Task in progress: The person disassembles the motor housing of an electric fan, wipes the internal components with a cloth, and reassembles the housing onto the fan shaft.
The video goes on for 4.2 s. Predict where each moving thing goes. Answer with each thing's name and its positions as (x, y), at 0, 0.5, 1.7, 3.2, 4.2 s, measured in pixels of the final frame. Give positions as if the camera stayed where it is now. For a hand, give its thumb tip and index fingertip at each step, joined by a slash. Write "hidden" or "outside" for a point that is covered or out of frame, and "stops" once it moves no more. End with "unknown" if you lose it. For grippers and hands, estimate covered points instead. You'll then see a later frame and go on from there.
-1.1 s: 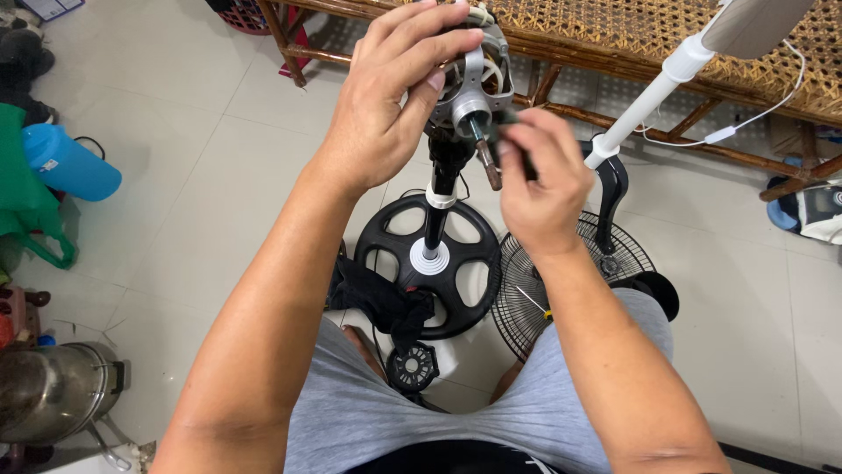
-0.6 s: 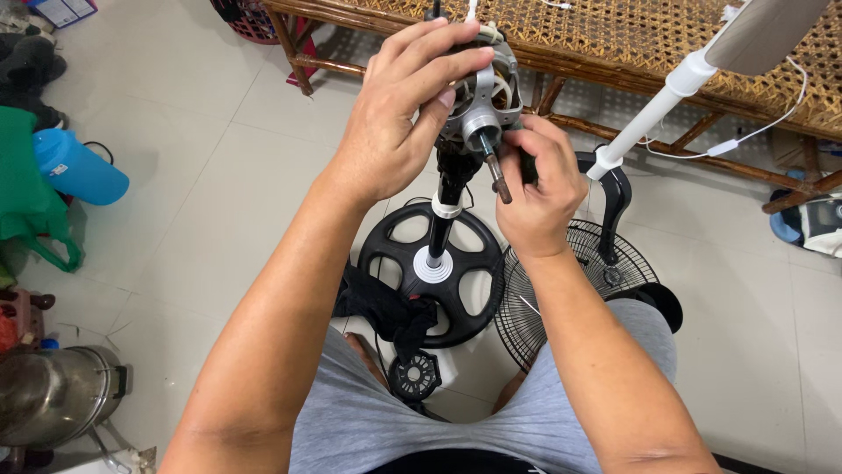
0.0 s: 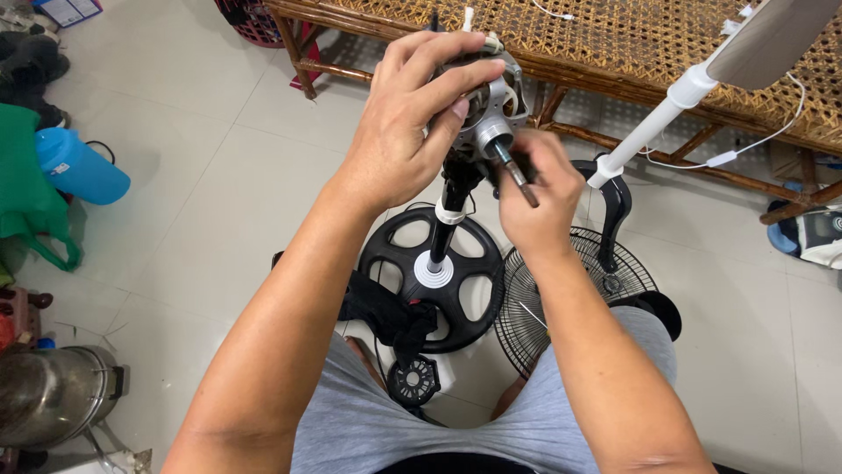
green cleaning cloth: (505, 166) (483, 193) (467, 168) (494, 176) (494, 201)
left hand: (460, 104)/(496, 66) (450, 69)/(471, 20) (424, 113)/(416, 80) (425, 113)/(408, 92) (424, 120)/(407, 100)
right hand: (509, 155)/(513, 141) (484, 192)/(506, 180) (466, 154)/(486, 156) (496, 164)/(516, 160) (498, 190)/(521, 182)

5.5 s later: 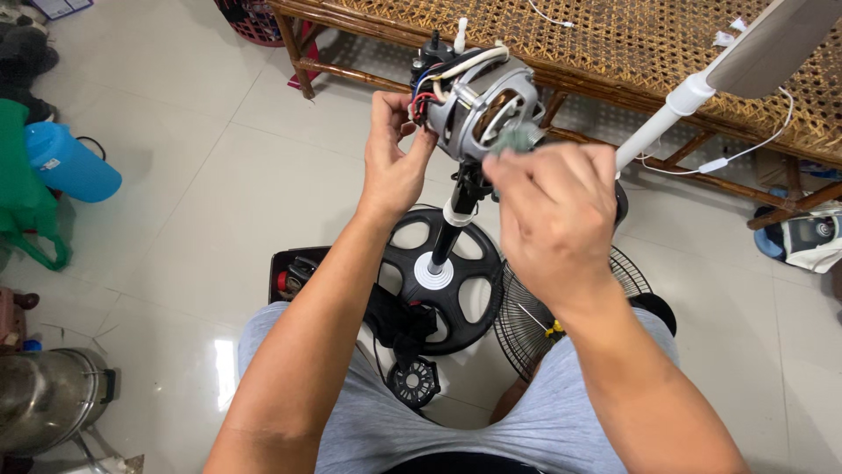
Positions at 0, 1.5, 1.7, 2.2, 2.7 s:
silver fan motor with shaft: (482, 105) (499, 109) (507, 108) (525, 111) (528, 110)
green cleaning cloth: (516, 141) (572, 149) (586, 140) (598, 119) (588, 125)
left hand: (436, 123)/(416, 106) (539, 190)/(501, 107) (514, 171)/(500, 100) (521, 140)/(508, 57) (519, 112)/(510, 77)
right hand: (496, 174)/(483, 169) (575, 138)/(586, 117) (594, 135)/(615, 112) (606, 114)/(630, 100) (596, 123)/(614, 106)

